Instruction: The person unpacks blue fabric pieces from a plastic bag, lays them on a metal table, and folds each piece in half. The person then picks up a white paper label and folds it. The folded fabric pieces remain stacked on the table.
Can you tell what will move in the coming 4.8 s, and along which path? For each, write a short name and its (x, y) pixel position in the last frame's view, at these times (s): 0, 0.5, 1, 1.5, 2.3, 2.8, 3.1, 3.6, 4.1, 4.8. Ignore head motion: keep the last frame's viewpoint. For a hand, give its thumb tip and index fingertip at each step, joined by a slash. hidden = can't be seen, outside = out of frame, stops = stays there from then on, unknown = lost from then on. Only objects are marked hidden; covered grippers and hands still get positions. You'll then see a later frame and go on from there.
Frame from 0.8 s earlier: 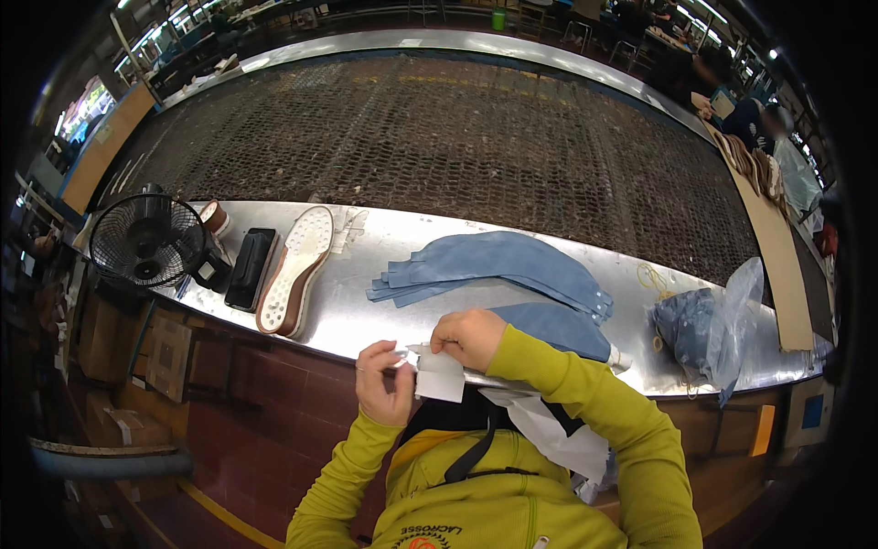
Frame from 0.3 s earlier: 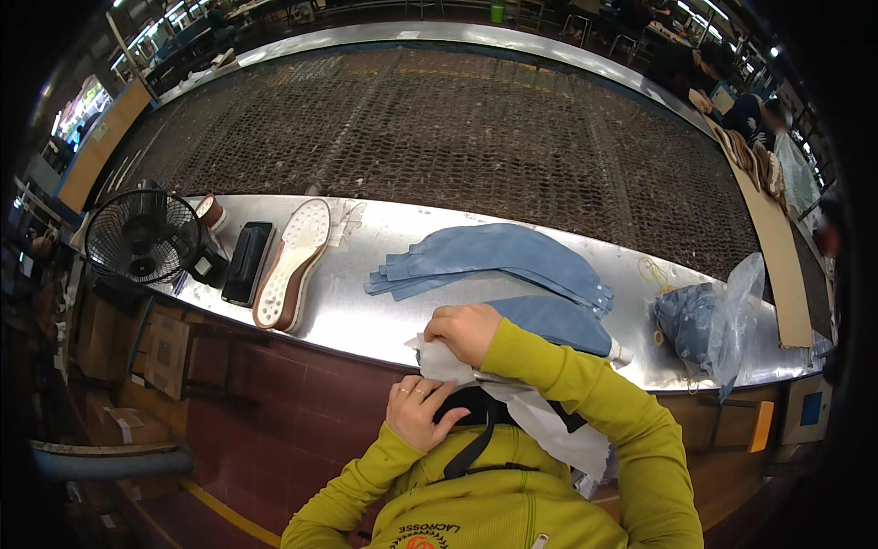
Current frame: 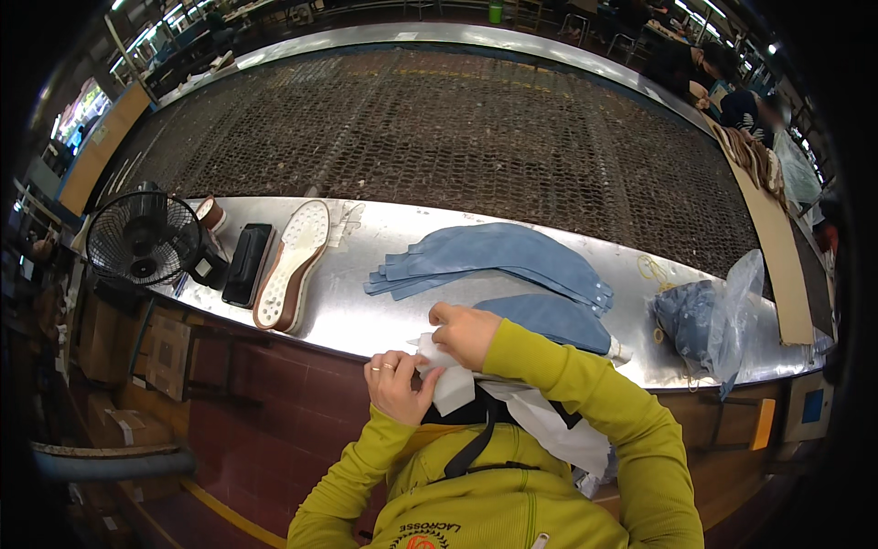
small white paper wrapper: (446, 373) (440, 374) (442, 360) (430, 337) (430, 343) (432, 346) (425, 341) (423, 329) (418, 305) (466, 259)
left hand: (438, 371)/(425, 363) (435, 364)/(422, 343) (454, 391)/(444, 359) (428, 337)/(431, 327) (429, 336)/(429, 325) (421, 342)/(429, 328) (431, 347)/(421, 318) (433, 331)/(432, 319) (420, 303)/(423, 290) (473, 264)/(487, 239)
right hand: (445, 351)/(440, 340) (452, 357)/(438, 337) (452, 359)/(432, 334) (446, 357)/(429, 333) (432, 328)/(433, 320) (455, 364)/(449, 357) (452, 353)/(444, 343) (449, 334)/(435, 317) (633, 332)/(636, 329) (629, 291)/(625, 290)

